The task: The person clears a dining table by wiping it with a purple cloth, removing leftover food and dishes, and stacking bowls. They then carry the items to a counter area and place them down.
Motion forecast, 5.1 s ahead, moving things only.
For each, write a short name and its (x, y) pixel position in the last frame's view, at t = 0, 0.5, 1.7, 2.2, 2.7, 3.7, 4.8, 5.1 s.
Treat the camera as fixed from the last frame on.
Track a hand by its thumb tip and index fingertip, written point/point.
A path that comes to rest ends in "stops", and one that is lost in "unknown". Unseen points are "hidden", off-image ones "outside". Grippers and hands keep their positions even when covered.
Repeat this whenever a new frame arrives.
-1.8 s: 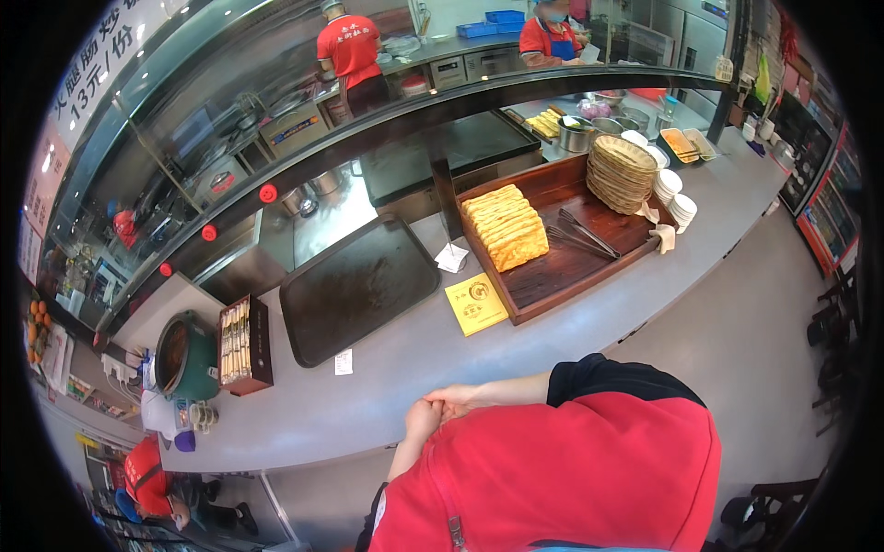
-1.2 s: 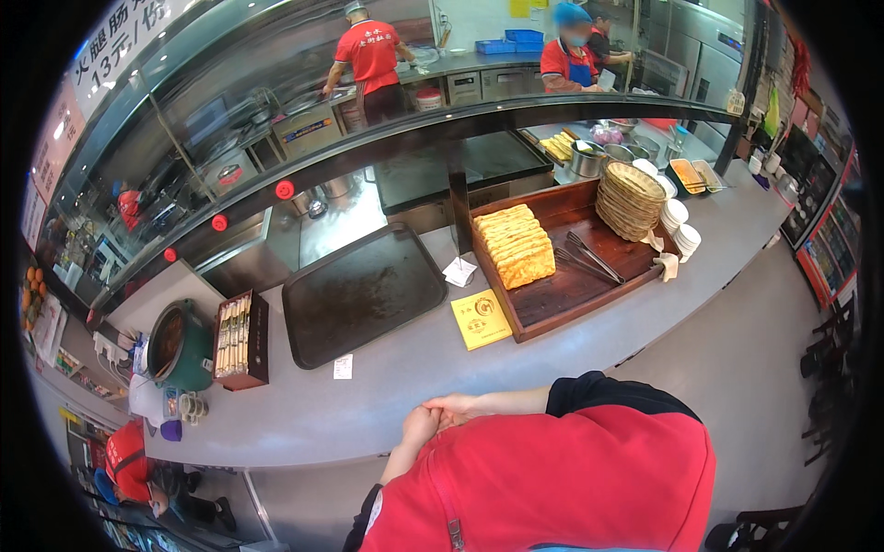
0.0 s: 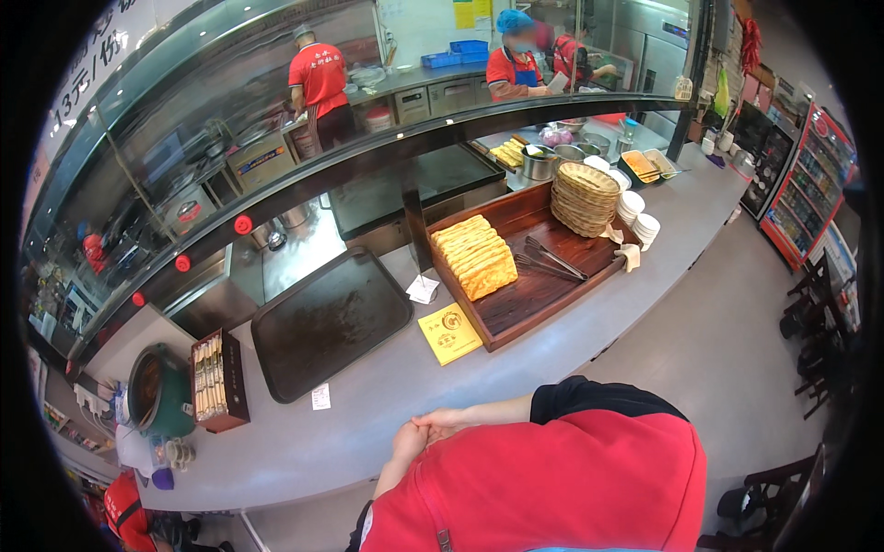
left hand: (425, 416)/(425, 426) (429, 411)/(433, 421) (429, 413)/(434, 424) (431, 420)/(431, 428) (444, 426)/(444, 434) outside (758, 436)/(766, 491) (778, 384)/(791, 422)
right hand: (411, 417)/(419, 438) (412, 423)/(413, 436) (414, 422)/(414, 437) (420, 419)/(423, 435) (431, 423)/(431, 441) (479, 432)/(480, 442) (651, 435)/(645, 436) (671, 425)/(666, 426)

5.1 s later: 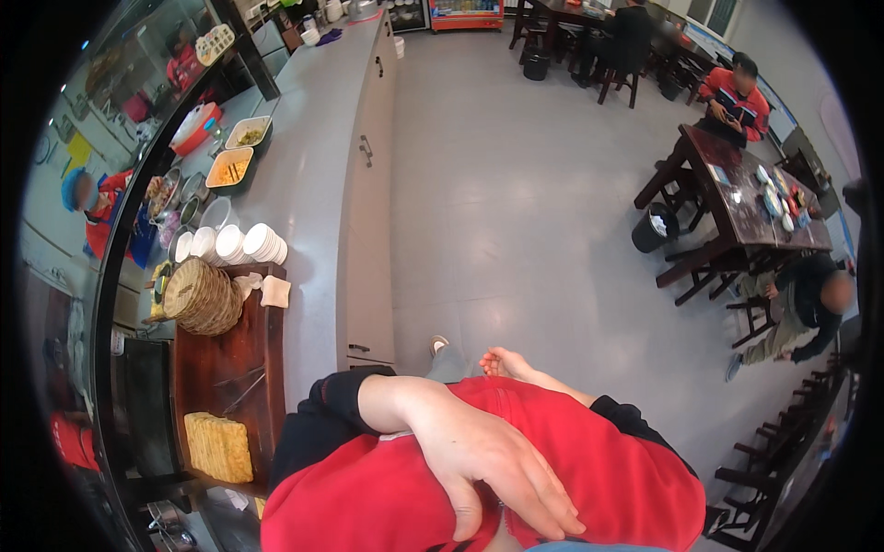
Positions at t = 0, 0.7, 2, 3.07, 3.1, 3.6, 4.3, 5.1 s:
ragged purple cloth: (329, 37) (329, 37) (329, 37) (329, 37) (329, 37) (329, 37) (331, 22) (390, 3)
small purple cloth: hidden hidden outside (327, 16) (326, 18) (358, 21) (350, 25) hidden
left hand: (441, 549)/(548, 544) (355, 142)/(389, 159) outside outside outside (355, 30)/(342, 35) (346, 30)/(344, 33) (395, 16)/(386, 23)
right hand: (490, 349)/(485, 358) (442, 234)/(440, 242) (458, 74)/(454, 75) (327, 47)/(325, 44) (326, 48)/(325, 46) (346, 24)/(344, 27) (327, 21)/(328, 20) outside

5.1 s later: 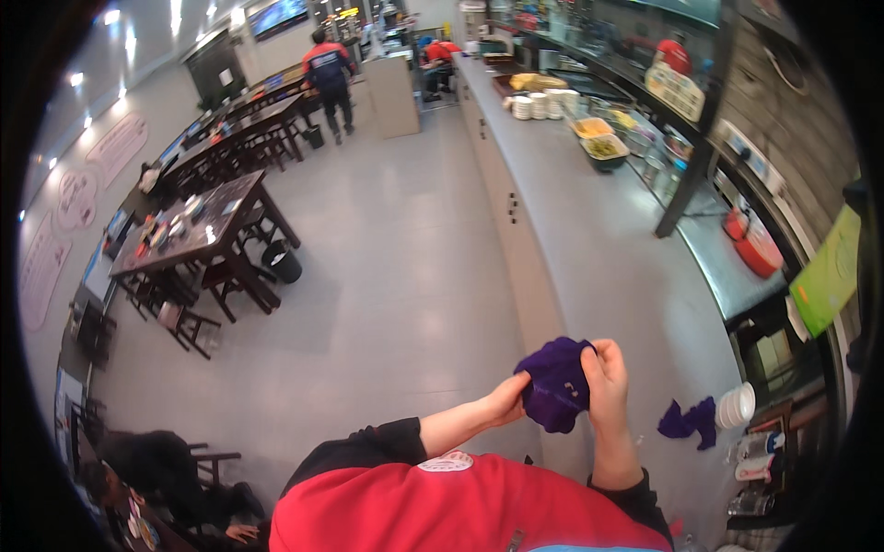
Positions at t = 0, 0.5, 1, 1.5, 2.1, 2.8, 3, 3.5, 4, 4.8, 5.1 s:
ragged purple cloth: (555, 382) (274, 311) (209, 272) (154, 241) (142, 241) (223, 222) (235, 217) (261, 226) (259, 223) (205, 184) (189, 202)
left hand: (532, 367)/(553, 367) (258, 307)/(268, 300) (189, 284)/(201, 278) (140, 281)/(147, 266) (132, 265)/(139, 255) (225, 241)/(225, 249) (228, 248)/(216, 247) (234, 253)/(219, 255) (234, 251)/(219, 254) (227, 243)/(221, 248) (193, 211)/(194, 205)
right hand: (587, 350)/(585, 350) (289, 275)/(297, 284) (232, 278)/(226, 271) (181, 240)/(170, 239) (168, 241)/(166, 237) (230, 218)/(233, 221) (242, 219)/(247, 222) (266, 223)/(269, 226) (265, 223)/(268, 224) (215, 173)/(209, 175) (193, 191)/(189, 196)

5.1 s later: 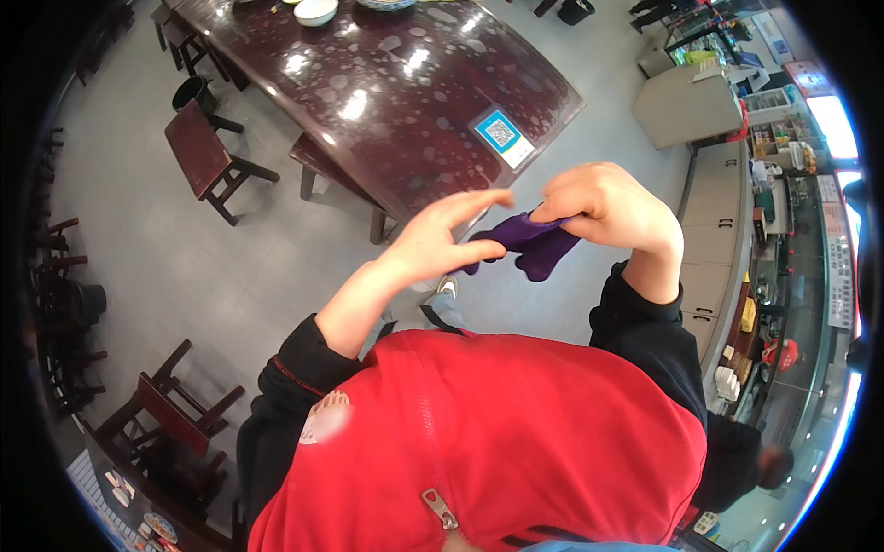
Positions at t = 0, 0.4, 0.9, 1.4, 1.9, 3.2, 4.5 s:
ragged purple cloth: (525, 241) (417, 143) (378, 16) (375, 74) (361, 62) (338, 54) (338, 54)
dark wooden stool: (202, 150) (202, 150) (202, 150) (202, 151) (219, 175) (185, 37) hidden
left hand: (495, 253)/(502, 198) (364, 237)/(365, 221) (201, 162)/(215, 166) (188, 174)/(192, 189) (193, 167)/(201, 185) unknown
right hand: (569, 219)/(545, 217) (553, 108)/(536, 103) outside (363, 85)/(388, 69) (352, 73)/(371, 55) (148, 72)/(153, 71) outside

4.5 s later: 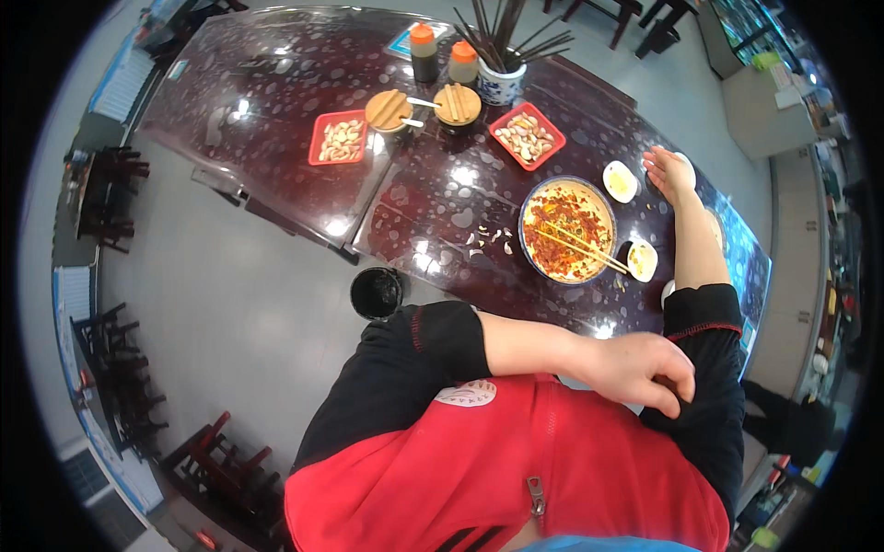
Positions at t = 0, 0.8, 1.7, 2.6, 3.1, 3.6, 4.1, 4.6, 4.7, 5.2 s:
red plastic garlic basket: (526, 135) (505, 138) (340, 243) (331, 210) (382, 208) (449, 186) (458, 181) (450, 177) (448, 178) (352, 220)
red plastic garlic basket: (338, 138) (338, 138) (338, 138) (337, 142) (398, 171) (439, 154) (423, 136) (403, 140) (400, 142) (421, 176)
left hand: (665, 397)/(668, 388) (486, 158)/(486, 158) (318, 287)/(313, 267) (321, 236)/(326, 233) (378, 227)/(382, 224) (433, 204)/(436, 201) (441, 200)/(444, 199) (433, 195)/(437, 194) (430, 195)/(435, 194) (337, 243)/(342, 233)
right hand: (656, 151)/(650, 149) (632, 269)/(623, 263) (403, 205)/(401, 204) (400, 159)/(406, 161) (468, 191)/(475, 193) (509, 192)/(518, 194) (508, 195)/(519, 194) (502, 197)/(509, 198) (501, 194)/(511, 195) (482, 212)/(484, 216)

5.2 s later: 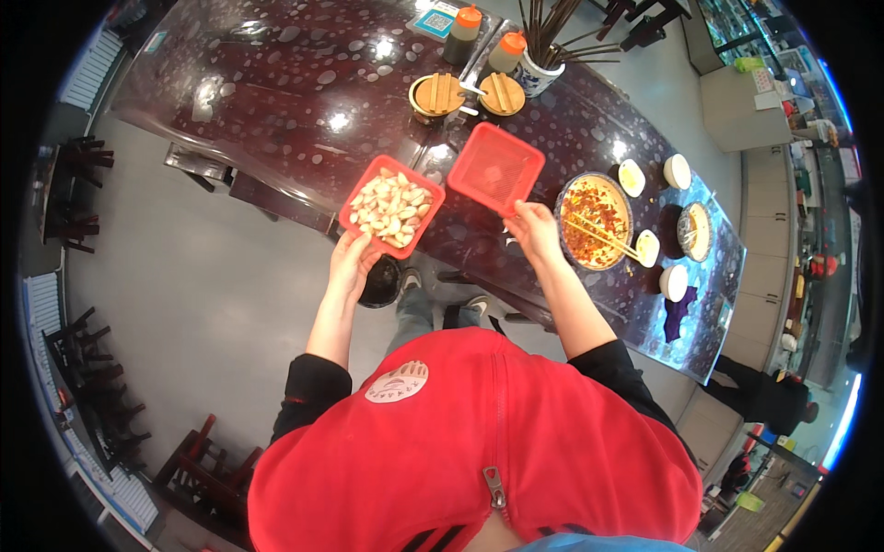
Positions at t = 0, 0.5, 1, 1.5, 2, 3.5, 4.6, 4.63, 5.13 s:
red plastic garlic basket: (391, 207) (438, 198) stops
red plastic garlic basket: (496, 168) (488, 196) (488, 196) hidden hidden hidden hidden hidden hidden
blue-patterned bowl with broth: (693, 232) (693, 232) (693, 232) (693, 232) (693, 232) (688, 227) (596, 220) stops
pair of wooden chopsticks: (602, 239) (602, 239) (602, 239) (602, 239) (591, 231) (565, 221) (360, 299) (360, 298) (328, 325)
pair of wooden chopsticks: hidden (689, 236) (689, 236) (689, 236) (715, 233) (578, 227) (362, 301) (362, 300) (331, 328)
left hand: (368, 232)/(369, 221) (410, 217)/(410, 210) (407, 208)/(403, 221) (490, 258)/(482, 266) (617, 264)/(627, 250) (540, 207)/(550, 210) (334, 305)/(343, 300) (335, 303)/(344, 297) (297, 332)/(306, 327)
right hand: (519, 202)/(519, 205) (466, 252)/(463, 255) (529, 291)/(522, 291) (673, 260)/(690, 249) (716, 238)/(717, 236) (691, 255)/(685, 260) (631, 256)/(626, 262) (635, 258)/(631, 263) (672, 222)/(663, 224)

